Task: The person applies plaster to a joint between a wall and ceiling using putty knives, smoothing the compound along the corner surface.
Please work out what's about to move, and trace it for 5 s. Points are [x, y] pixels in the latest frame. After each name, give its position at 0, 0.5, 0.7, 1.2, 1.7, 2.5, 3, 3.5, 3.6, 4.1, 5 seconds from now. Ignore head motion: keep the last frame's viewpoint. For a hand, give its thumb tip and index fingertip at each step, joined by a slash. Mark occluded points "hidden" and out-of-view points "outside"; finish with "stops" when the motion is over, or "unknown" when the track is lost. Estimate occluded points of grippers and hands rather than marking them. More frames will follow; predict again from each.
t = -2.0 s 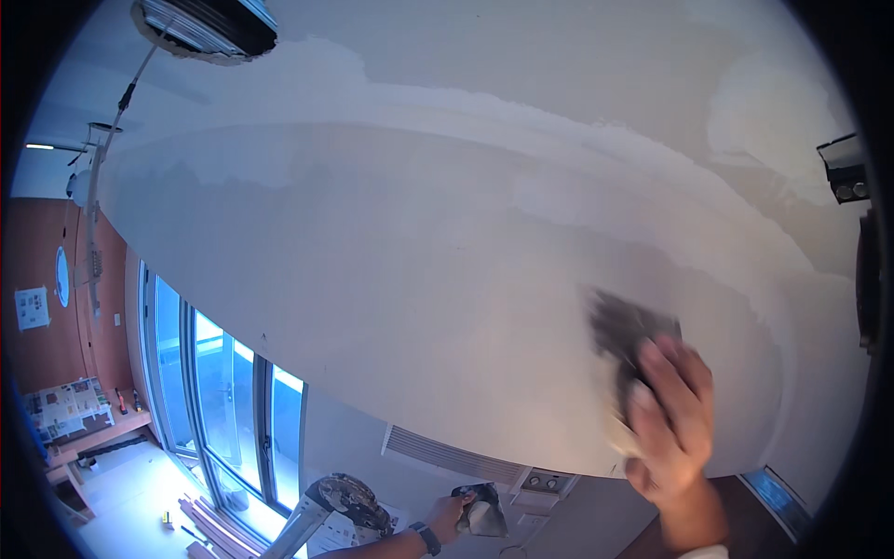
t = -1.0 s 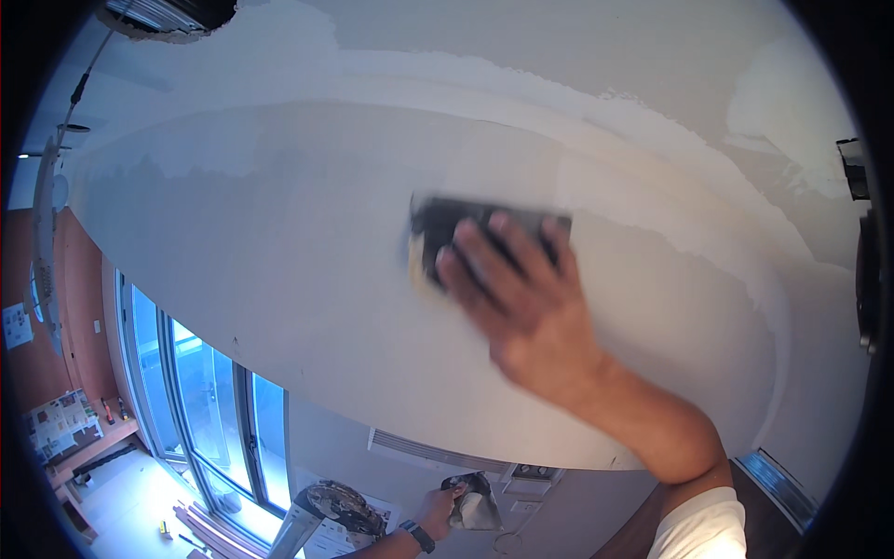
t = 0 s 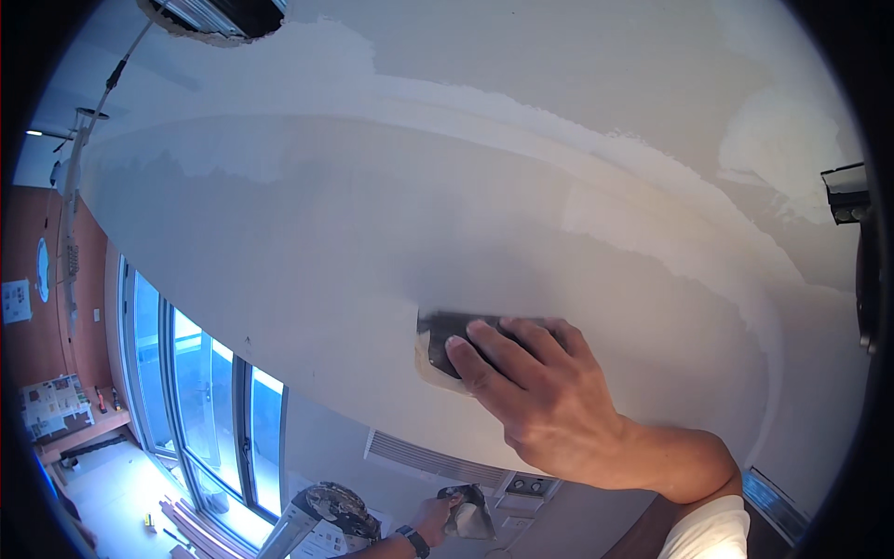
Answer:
putty scraper with cream taped grip: [478, 352] [469, 192] [437, 301] [482, 184] [440, 323] [469, 285] [476, 270] [468, 244] [463, 332] [588, 264] [585, 277]
dark metal putty scraper: [467, 511] [468, 512] [468, 511] [471, 509] [471, 517] [474, 532] [474, 531] [474, 533] [474, 532] [469, 523] [468, 523]
left hand: [458, 496]/[462, 499] [461, 493]/[464, 500] [461, 491]/[464, 499] [464, 490]/[467, 498] [463, 497]/[466, 505] [467, 514]/[470, 520] [466, 512]/[469, 520] [467, 516]/[470, 520] [466, 517]/[469, 520] [463, 506]/[467, 509] [461, 504]/[464, 510]
right hand: [507, 376]/[470, 325] [473, 232]/[447, 192] [445, 341]/[419, 296] [485, 213]/[456, 176] [453, 354]/[418, 315] [500, 308]/[466, 266] [503, 297]/[463, 254] [477, 290]/[453, 249] [479, 364]/[450, 330] [606, 302]/[584, 255] [604, 324]/[583, 273]

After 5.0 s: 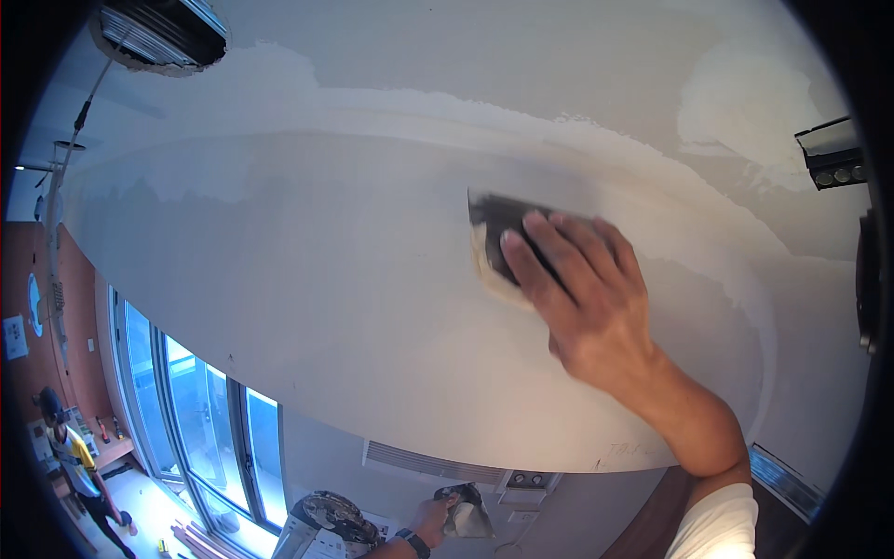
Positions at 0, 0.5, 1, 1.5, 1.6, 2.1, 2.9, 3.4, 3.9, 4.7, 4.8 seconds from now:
putty scraper with cream taped grip: [528, 249] [497, 283] [607, 227] [563, 344] [565, 366] [598, 243] [553, 204] [550, 339] [537, 222] [624, 225] [591, 259]
right hand: [554, 294]/[523, 244] [524, 320]/[494, 285] [629, 271]/[609, 223] [579, 381]/[562, 340] [582, 401]/[566, 360] [618, 283]/[596, 241] [573, 244]/[543, 198] [568, 373]/[550, 331] [559, 263]/[526, 221] [640, 265]/[620, 219] [620, 301]/[595, 257]

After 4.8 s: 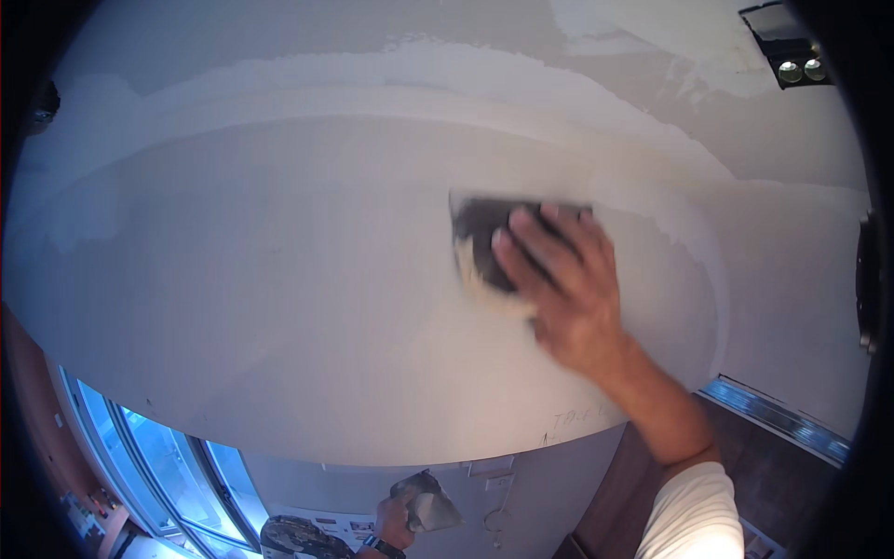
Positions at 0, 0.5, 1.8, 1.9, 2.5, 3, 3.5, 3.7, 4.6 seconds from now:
putty scraper with cream taped grip: [511, 249] [571, 233] [626, 216] [628, 221] [647, 294] [631, 339] [608, 214] [601, 233] [589, 249]
left hand: [410, 490]/[416, 491] [416, 489]/[421, 489] [419, 505]/[417, 492] [419, 509]/[418, 491] [411, 493]/[419, 491] stops
right hand: [552, 291]/[515, 249] [598, 267]/[577, 225] [633, 261]/[628, 214] [630, 278]/[628, 226] [665, 328]/[654, 291] [648, 369]/[633, 338] [628, 262]/[609, 217] [614, 285]/[595, 241] [614, 290]/[586, 256]

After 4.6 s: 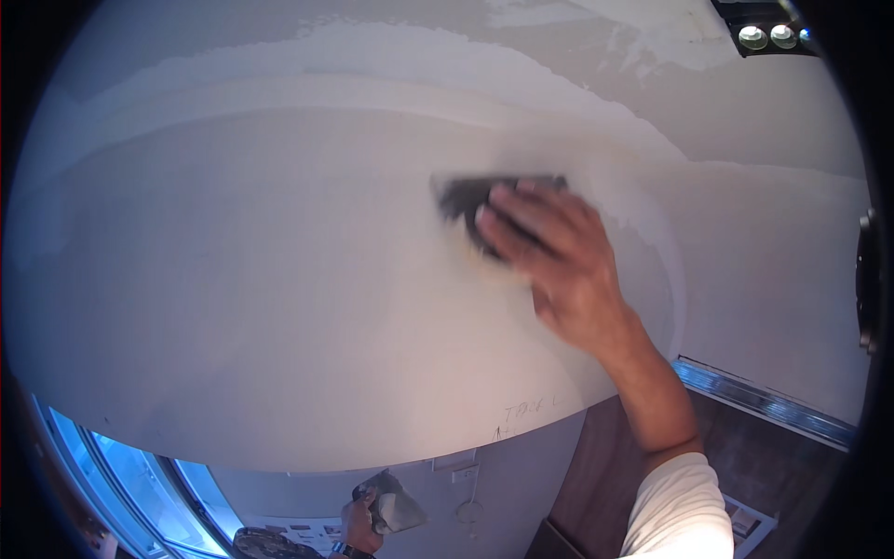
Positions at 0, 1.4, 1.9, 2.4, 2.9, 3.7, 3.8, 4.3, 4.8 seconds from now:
putty scraper with cream taped grip: [496, 222] [595, 225] [589, 320] [529, 189] [540, 322] [562, 293] [564, 340] [555, 483] [479, 477]
left hand: [368, 491]/[377, 489] [376, 509]/[374, 502] [380, 508]/[379, 494] [370, 496]/[375, 489] [359, 492]/[371, 490] [378, 511]/[379, 491] [374, 508]/[372, 488] [400, 527]/[390, 498] [393, 512]/[395, 499]
right hand: [531, 263]/[489, 227] [618, 259]/[600, 216] [612, 337]/[590, 308] [555, 229]/[527, 191] [570, 342]/[533, 318] [592, 314]/[558, 291] [596, 357]/[567, 338] [576, 487]/[566, 465] [495, 489]/[487, 472]

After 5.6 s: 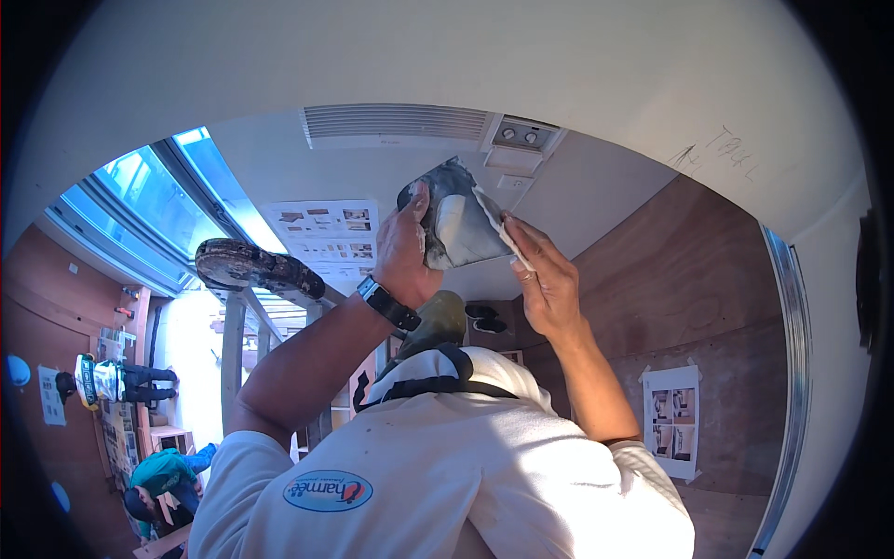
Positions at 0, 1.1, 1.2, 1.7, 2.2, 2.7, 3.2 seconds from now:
putty scraper with cream taped grip: [503, 228] [529, 218] [558, 211] [513, 259] [548, 220] [570, 227] [531, 252]
dark metal putty scraper: [454, 217] [489, 244] [479, 225] [449, 194] [502, 226] [473, 240] [465, 230]
left hand: [420, 183]/[443, 184] [453, 196]/[481, 198] [445, 191]/[468, 186] [417, 189]/[430, 174] [497, 249]/[504, 226] [446, 207]/[469, 212] [436, 194]/[464, 200]
right hand: [515, 260]/[509, 224] [552, 217]/[536, 206] [579, 219]/[568, 205] [543, 266]/[537, 244] [573, 228]/[568, 208] [590, 260]/[580, 232] [558, 279]/[539, 255]

